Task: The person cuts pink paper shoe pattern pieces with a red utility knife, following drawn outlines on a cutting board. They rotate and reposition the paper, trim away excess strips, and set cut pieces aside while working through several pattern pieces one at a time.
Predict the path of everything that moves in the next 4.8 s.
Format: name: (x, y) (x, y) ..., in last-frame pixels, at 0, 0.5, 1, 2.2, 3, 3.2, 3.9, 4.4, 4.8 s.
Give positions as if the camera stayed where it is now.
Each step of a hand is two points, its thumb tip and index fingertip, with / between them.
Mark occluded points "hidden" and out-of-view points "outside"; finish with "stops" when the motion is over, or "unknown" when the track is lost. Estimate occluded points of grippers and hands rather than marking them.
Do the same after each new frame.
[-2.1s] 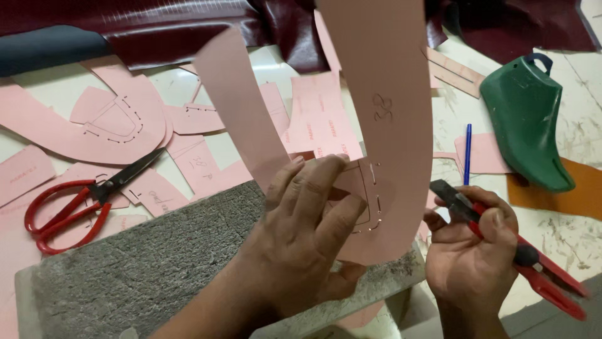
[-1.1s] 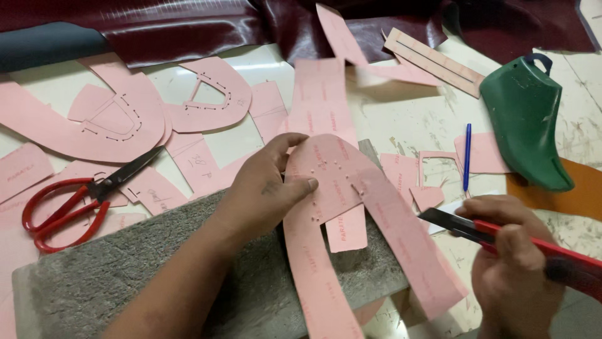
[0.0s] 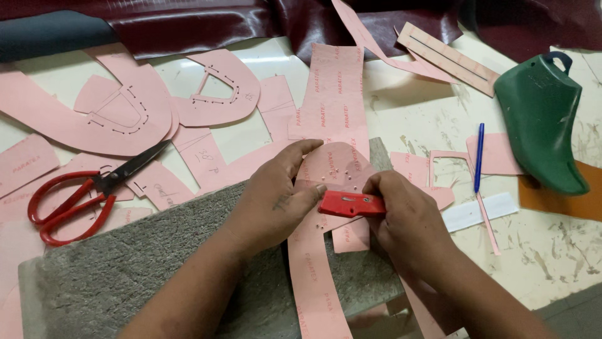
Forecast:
pink U-shaped paper shoe pattern marked 38: (331, 184) (319, 104) (311, 123) (450, 173) (336, 180) (354, 204) (345, 207) (347, 212) (351, 218)
red utility knife: (356, 203) (425, 210) (525, 220) (386, 278) (497, 269) (546, 265) (455, 250) stops
left hand: (319, 188)/(315, 144) (249, 119)/(246, 102) (313, 184)/(290, 204) (313, 260)/(284, 265) (307, 169)/(290, 132) (332, 196)/(311, 154) (328, 204)/(305, 152) (316, 205)/(333, 181) (323, 219)/(351, 200)
right hand: (375, 209)/(373, 191) outside (453, 208)/(447, 187) (411, 281)/(388, 241) (560, 311)/(511, 284) (532, 250)/(475, 239) (392, 223)/(390, 200) (399, 219)/(393, 198) (394, 222)/(390, 201)

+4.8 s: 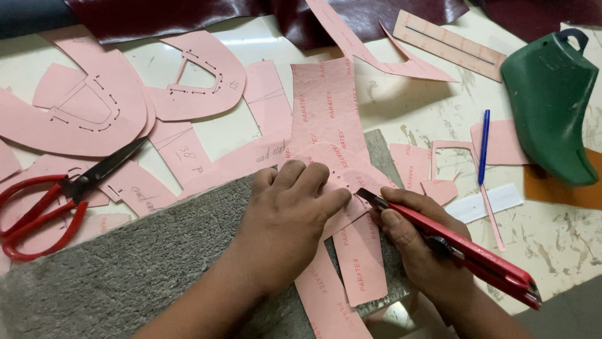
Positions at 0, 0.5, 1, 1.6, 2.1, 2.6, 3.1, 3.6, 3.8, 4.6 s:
red utility knife: (453, 245) (444, 258) (441, 264) (439, 269) (444, 269) (440, 272) (438, 273) (461, 266) (492, 278) (509, 303)
left hand: (315, 216)/(344, 196) (334, 214)/(337, 197) (336, 219)/(338, 199) (338, 219)/(342, 196) (335, 222)/(341, 198) (335, 222)/(344, 194) (333, 227)/(336, 201) (335, 197)/(314, 144) (327, 198)/(333, 163) (321, 218)/(330, 175)
right hand: (389, 217)/(386, 194) (382, 221)/(381, 200) (382, 226)/(382, 206) (381, 226)/(383, 207) (385, 227)/(386, 207) (386, 232)/(389, 212) (388, 233)/(390, 214) (396, 230)/(397, 209) (439, 237)/(442, 211) (429, 261)/(446, 238)

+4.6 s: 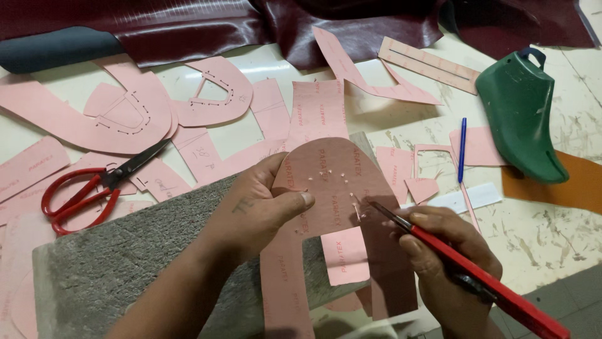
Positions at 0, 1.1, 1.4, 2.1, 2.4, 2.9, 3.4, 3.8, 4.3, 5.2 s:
pink U-shaped paper shoe pattern marked 38: (334, 207) (324, 211) (322, 212) (319, 206) (318, 206) (316, 207) (317, 207) (317, 206) (318, 207) (352, 144)
red utility knife: (470, 271) (428, 271) (416, 277) (414, 269) (412, 267) (401, 272) (401, 272) (403, 270) (412, 271) (543, 272)
left hand: (309, 199)/(319, 167) (301, 201)/(314, 169) (302, 202)/(312, 172) (298, 196)/(304, 165) (299, 196)/(303, 164) (296, 196)/(302, 166) (297, 197)/(301, 166) (296, 198)/(301, 168) (296, 199)/(300, 167) (309, 188)/(318, 168)
right hand: (404, 240)/(417, 219) (379, 246)/(380, 224) (371, 247)/(372, 229) (370, 237)/(375, 216) (367, 234)/(373, 213) (361, 235)/(368, 219) (358, 234)/(363, 217) (360, 235)/(365, 219) (371, 238)/(375, 221) (533, 285)/(512, 246)

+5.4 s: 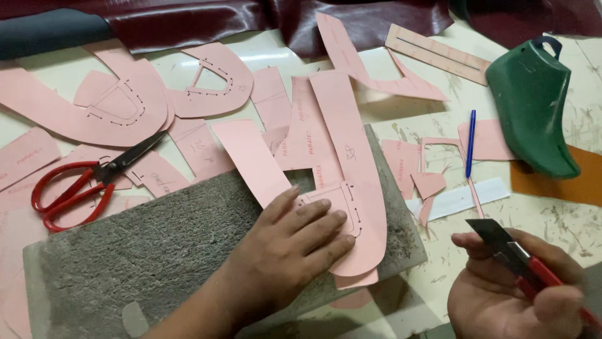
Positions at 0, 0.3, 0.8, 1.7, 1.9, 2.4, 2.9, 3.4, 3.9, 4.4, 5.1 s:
pink U-shaped paper shoe pattern marked 38: (346, 188) (336, 189) (312, 181) (308, 176) stops
red utility knife: (531, 268) (491, 271) (426, 250) (410, 237) (407, 237) (402, 238) (395, 244) (381, 241) (377, 244) stops
left hand: (328, 255)/(351, 236) (318, 262)/(340, 234) (305, 269)/(311, 218) (292, 246)/(297, 210) (291, 245)/(296, 211) (296, 246)/(294, 211) (299, 249)/(297, 208) (298, 243)/(299, 204) stops
right hand: (562, 299)/(505, 251) (475, 253)/(440, 225) (379, 220)/(375, 201) (362, 212)/(361, 195) (356, 213)/(356, 196) (354, 213)/(354, 195) (348, 216)/(350, 199) (344, 211)/(347, 197) (344, 213)/(348, 196) (345, 211)/(348, 199) (345, 215)/(350, 201)

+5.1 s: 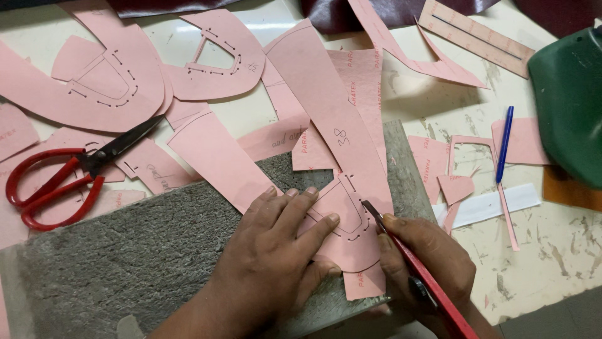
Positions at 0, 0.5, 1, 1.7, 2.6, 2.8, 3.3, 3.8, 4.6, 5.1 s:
red utility knife: (423, 275) (425, 278) (423, 278) (452, 276) (446, 269) (448, 268) (448, 268) (431, 273) (426, 277) (426, 277)
right hand: (386, 233)/(394, 218) (391, 238)/(397, 221) (394, 240)/(398, 222) (406, 244)/(409, 219) (389, 235)/(393, 214) (391, 233)/(395, 213) (389, 233)/(393, 213) (385, 232)/(392, 214) (384, 232)/(393, 218) (390, 239)/(396, 221)

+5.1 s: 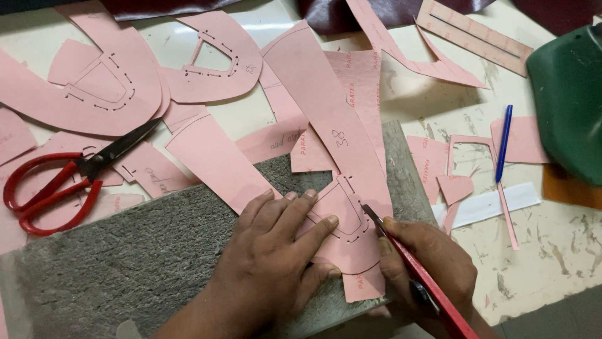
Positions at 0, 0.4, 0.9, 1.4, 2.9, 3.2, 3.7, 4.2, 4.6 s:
pink U-shaped paper shoe pattern marked 38: (343, 188) (343, 188) (343, 189) (344, 189) (345, 182) (345, 182) (349, 178) (335, 173) (333, 173)
red utility knife: (423, 277) (425, 279) (427, 280) (439, 281) (481, 278) (526, 314) (367, 269) (532, 275) (475, 289)
left hand: (330, 269)/(331, 217) (331, 269)/(332, 219) (332, 272)/(330, 220) (333, 277)/(328, 221) (333, 219)/(322, 207) (334, 221)/(325, 208) (340, 222)/(334, 196) (333, 210)/(315, 190) (329, 209)/(312, 194)
right hand: (387, 239)/(394, 221) (390, 240)/(397, 223) (390, 244)/(397, 227) (396, 252)/(399, 229) (422, 249)/(421, 227) (463, 288)/(472, 269) (362, 235)/(375, 212) (466, 231)/(463, 213) (408, 254)/(418, 226)

